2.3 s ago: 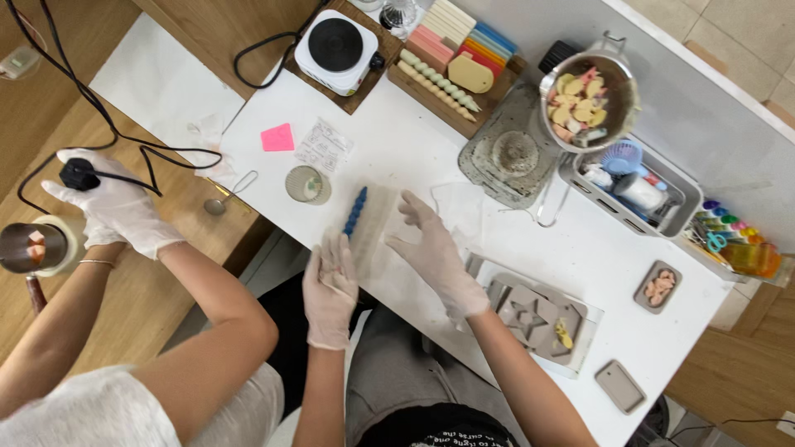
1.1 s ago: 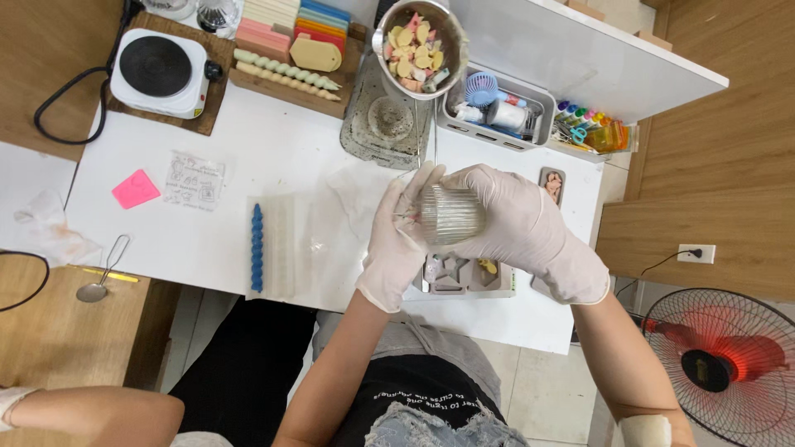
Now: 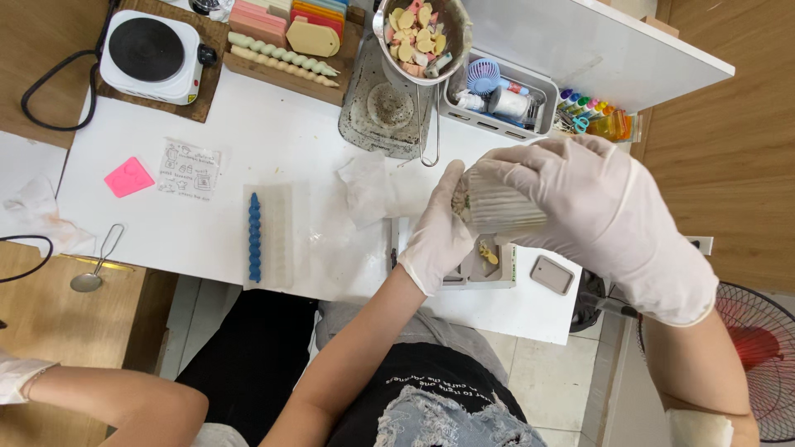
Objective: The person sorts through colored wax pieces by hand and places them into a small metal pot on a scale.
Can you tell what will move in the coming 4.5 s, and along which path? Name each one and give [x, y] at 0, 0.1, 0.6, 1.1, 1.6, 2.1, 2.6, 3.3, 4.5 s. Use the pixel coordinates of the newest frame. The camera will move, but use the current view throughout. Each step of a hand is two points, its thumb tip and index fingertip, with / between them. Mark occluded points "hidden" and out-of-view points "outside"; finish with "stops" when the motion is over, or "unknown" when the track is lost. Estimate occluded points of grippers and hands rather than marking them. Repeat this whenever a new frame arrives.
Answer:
ribbed glass cup: [503, 202] [516, 201] [576, 220] [543, 191] [468, 177] [445, 167] [447, 180] stops
pile of colored wax crumbs: [461, 199] [468, 200] [482, 221] [434, 215] [416, 212] [436, 206] [462, 211] [476, 217] [480, 232]
green wax piece: hidden hidden [488, 222] [435, 216] [420, 211] [440, 206] [456, 212] [477, 220] [473, 235]
left hand: [453, 165]/[483, 164] [457, 167]/[492, 161] [484, 179]/[528, 181] [423, 179]/[469, 171] [402, 176]/[447, 166] [423, 171]/[465, 159] [456, 177]/[498, 176] [468, 182]/[509, 181] [467, 200]/[499, 199]
right hand: [508, 230]/[489, 163] [516, 233]/[497, 160] [559, 273]/[573, 171] [521, 219]/[553, 158] [460, 196]/[474, 160] [452, 177]/[453, 149] [464, 241]/[475, 217] [476, 261]/[482, 248] [550, 266]/[548, 271]

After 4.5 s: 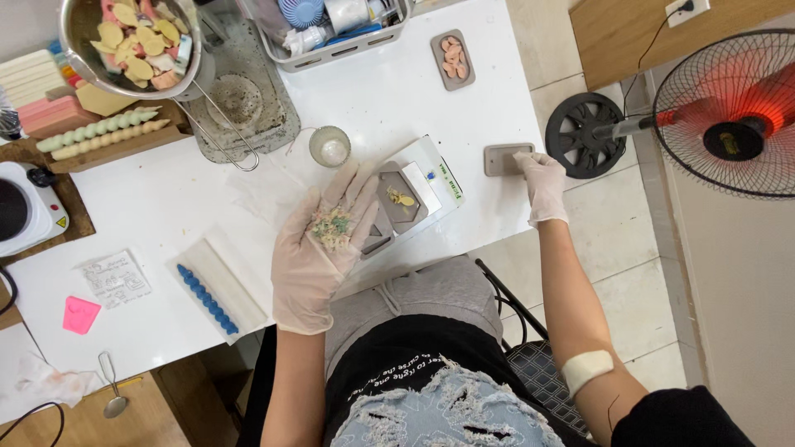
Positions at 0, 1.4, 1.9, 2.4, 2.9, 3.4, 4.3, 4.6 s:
pile of colored wax crumbs: [330, 227] [325, 219] [323, 212] [326, 217] [336, 216] [331, 221] [335, 220] [339, 223]
empty gray rectangular mold: [508, 160] [456, 158] stops
green wax piece: [340, 223] [334, 211] [334, 206] [338, 212] [346, 209] [341, 214] [344, 214] [349, 217]
left hand: [309, 193]/[351, 165] [301, 186]/[344, 146] [280, 179]/[343, 132] [284, 187]/[345, 139] [298, 186]/[356, 140] [300, 191]/[350, 147] [308, 192]/[352, 150] [305, 192]/[357, 151]
right hand: [517, 153]/[520, 158] [482, 144]/[486, 152] [370, 239]/[366, 218] [355, 249]/[349, 226] [387, 223]/[377, 221] [481, 141]/[466, 139] [482, 147]/[485, 160] [474, 133]/[480, 138]

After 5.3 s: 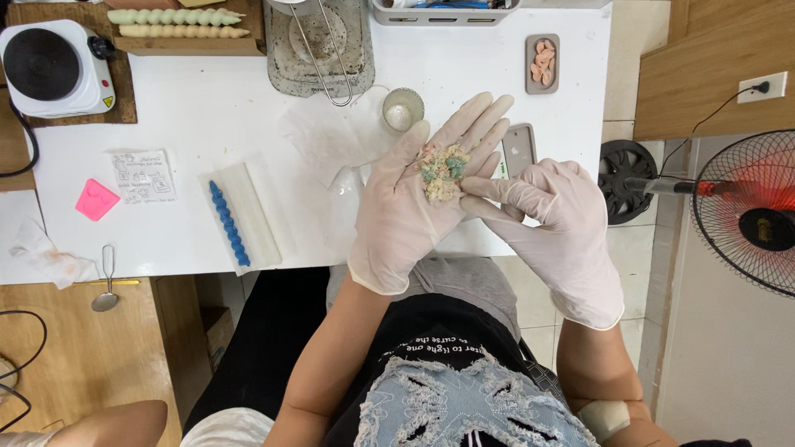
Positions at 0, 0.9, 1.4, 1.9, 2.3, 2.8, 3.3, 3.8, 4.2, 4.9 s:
pile of colored wax crumbs: [441, 171] [428, 170] [419, 169] [438, 168] [438, 169] [439, 174] [443, 175] [428, 173] [425, 176] [441, 187]
green wax piece: [455, 165] [441, 166] [430, 165] [452, 163] [453, 164] [452, 170] [457, 172] [440, 170] [437, 171] [454, 183]
left hand: [416, 123]/[485, 98] [412, 128]/[471, 103] [402, 129]/[458, 100] [413, 125]/[476, 99] [413, 129]/[478, 102] [415, 133]/[481, 107] [422, 136]/[489, 110] [409, 130]/[468, 107] [406, 135]/[464, 109] [420, 144]/[485, 119]
right hand: [465, 206]/[471, 184] [566, 140]/[566, 138] [528, 151]/[537, 153] [484, 200]/[492, 176] [455, 205]/[455, 182] [453, 213]/[449, 187] [459, 213]/[460, 196] [575, 136]/[577, 133] [526, 155]/[529, 157] [556, 118]/[552, 111]

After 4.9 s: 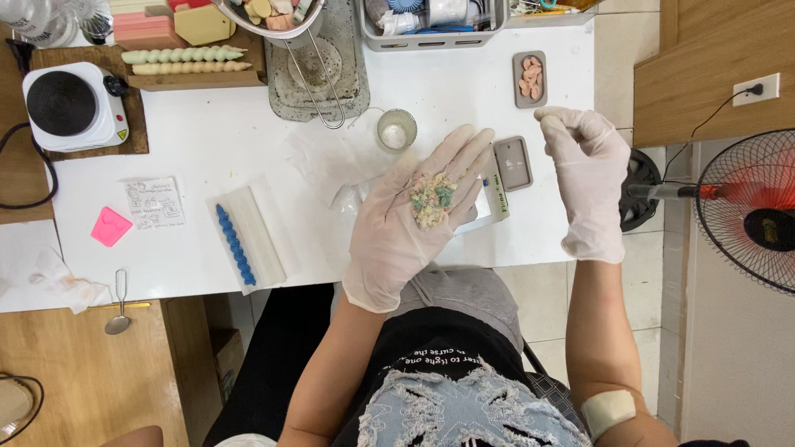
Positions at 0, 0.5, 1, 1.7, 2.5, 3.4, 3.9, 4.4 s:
pile of colored wax crumbs: [431, 199] [430, 203] [432, 203] [433, 203] [430, 202] [423, 199] [414, 205] [380, 204]
green wax piece: [443, 194] [449, 198] [471, 168] [473, 172] [472, 169] [458, 169] [438, 177] [394, 176]
left hand: [408, 159]/[470, 132] [413, 160]/[475, 138] [413, 163]/[475, 142] [414, 162]/[479, 148] [411, 161]/[473, 148] [403, 160]/[465, 144] [397, 167]/[454, 149] [360, 175]/[409, 147]
right hand: [542, 127]/[537, 120] [451, 219]/[450, 190] [473, 185]/[483, 161] [476, 181]/[490, 164] [481, 178]/[486, 160] [466, 186]/[477, 164] [474, 179]/[482, 172] [462, 183]/[467, 179]

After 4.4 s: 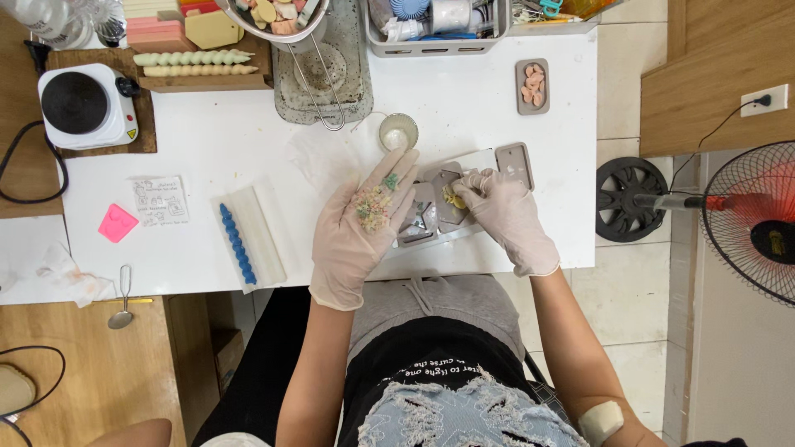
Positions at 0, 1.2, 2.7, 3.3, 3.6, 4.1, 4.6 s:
pile of colored wax crumbs: [371, 207] [363, 193] [286, 195] [292, 196] [281, 200] [291, 200] [345, 195]
green wax piece: [390, 181] hidden [428, 189] [428, 189] [424, 192] [417, 195] [417, 197]
left hand: [352, 178]/[401, 152] [338, 168]/[380, 137] [262, 174]/[298, 146] [270, 176]/[304, 148] [257, 179]/[294, 151] [268, 179]/[306, 152] [329, 166]/[372, 143]
right hand: [456, 189]/[462, 186] [443, 188]/[441, 180] [395, 169]/[395, 156] [378, 160]/[391, 169] [380, 176]/[387, 168] [413, 191]/[420, 179] [425, 197]/[426, 185]

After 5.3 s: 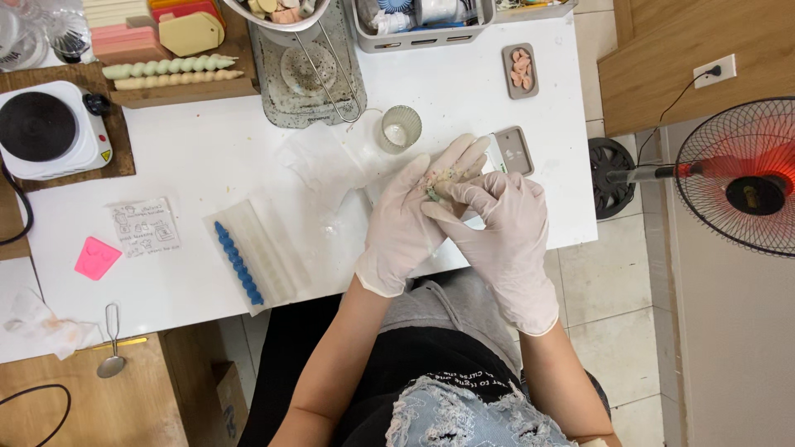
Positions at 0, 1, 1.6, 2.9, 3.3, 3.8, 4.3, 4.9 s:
pile of colored wax crumbs: [437, 181] [436, 198] [438, 202] [371, 188] [378, 188] [427, 189] [440, 191] [444, 195]
left hand: [418, 161]/[471, 141] [419, 160]/[480, 146] [422, 165]/[480, 155] [352, 159]/[397, 137] [361, 159]/[407, 139] [403, 157]/[462, 139] [422, 158]/[477, 144] [428, 161]/[485, 148]
right hand: [433, 208]/[446, 191] [464, 206]/[468, 186] [468, 201]/[473, 185] [417, 208]/[429, 207] [416, 213]/[428, 202] [463, 204]/[467, 186] [447, 221]/[451, 204] [460, 213]/[465, 194]

